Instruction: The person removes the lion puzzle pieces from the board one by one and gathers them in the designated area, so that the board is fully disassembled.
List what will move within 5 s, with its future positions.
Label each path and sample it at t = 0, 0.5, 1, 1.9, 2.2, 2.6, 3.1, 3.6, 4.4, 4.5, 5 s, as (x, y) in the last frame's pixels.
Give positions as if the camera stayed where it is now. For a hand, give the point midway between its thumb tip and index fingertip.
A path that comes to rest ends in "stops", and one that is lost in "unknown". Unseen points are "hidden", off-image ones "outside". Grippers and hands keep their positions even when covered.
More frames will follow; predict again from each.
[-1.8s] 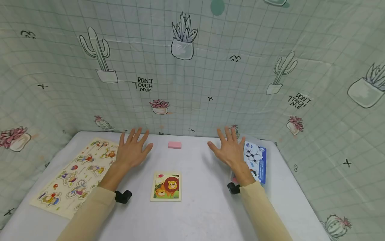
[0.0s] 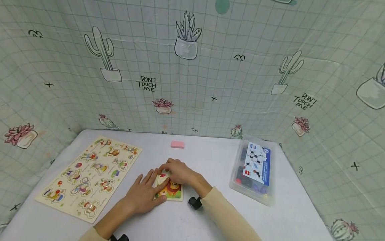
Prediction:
cream jigsaw piece with red ladybug: (163, 177) (163, 177) (163, 176) (162, 175) (163, 173) (181, 173) (187, 180) stops
right hand: (166, 174) (166, 174) (165, 174) (163, 173) (164, 172) (182, 166) (188, 175) stops

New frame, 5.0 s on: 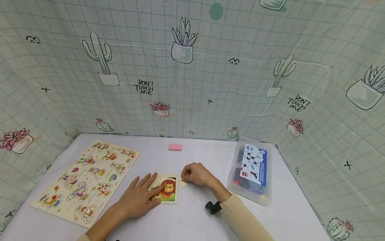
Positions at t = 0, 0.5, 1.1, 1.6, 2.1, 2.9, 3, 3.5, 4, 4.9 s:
cream jigsaw piece with mane edge: (165, 180) (165, 180) hidden hidden hidden (165, 179) (164, 179) (164, 178) (174, 175) (192, 182)
right hand: (184, 178) (171, 172) (165, 177) (165, 178) (164, 180) (164, 177) (164, 176) (165, 177) (178, 171) (193, 178)

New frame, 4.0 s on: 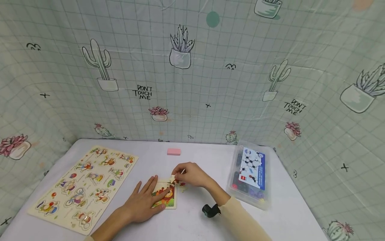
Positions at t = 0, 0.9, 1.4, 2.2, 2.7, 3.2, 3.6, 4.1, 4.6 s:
cream jigsaw piece with mane edge: (173, 179) (191, 186) (190, 186) (191, 187) (190, 187) (190, 187) hidden hidden hidden
right hand: (176, 175) (192, 182) (192, 182) (193, 183) (192, 183) (192, 182) (180, 182) (173, 186) (174, 186)

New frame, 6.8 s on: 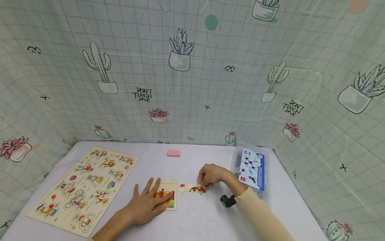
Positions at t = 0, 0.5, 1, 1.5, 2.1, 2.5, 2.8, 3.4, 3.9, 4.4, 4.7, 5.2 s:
right hand: (203, 183) (203, 184) (202, 184) (202, 184) (202, 185) (202, 185) (198, 180) (179, 182) (162, 189) (159, 191) stops

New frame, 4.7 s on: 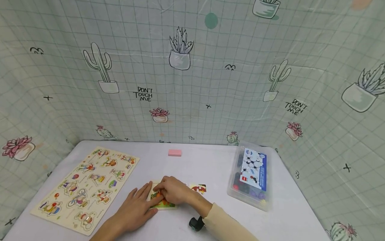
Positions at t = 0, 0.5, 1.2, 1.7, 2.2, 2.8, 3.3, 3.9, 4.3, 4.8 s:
green and orange jigsaw edge piece: (155, 194) (155, 195) (155, 194) (157, 192) (176, 192) (183, 197) stops
right hand: (160, 190) (160, 189) (158, 190) (161, 186) (179, 186) (186, 194) (186, 194) (185, 194) (185, 197) (183, 194)

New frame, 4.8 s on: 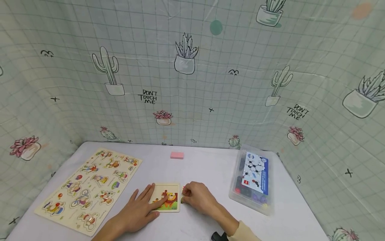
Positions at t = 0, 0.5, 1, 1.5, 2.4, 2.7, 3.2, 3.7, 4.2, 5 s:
red-brown and orange jigsaw piece: (166, 196) (166, 196) (166, 196) (166, 196) (166, 196) (166, 196) (172, 193) (191, 195) (195, 201) (194, 200)
right hand: (185, 196) (175, 189) (170, 191) (170, 190) (169, 190) (168, 190) (175, 185) (193, 187) (197, 194) (196, 194)

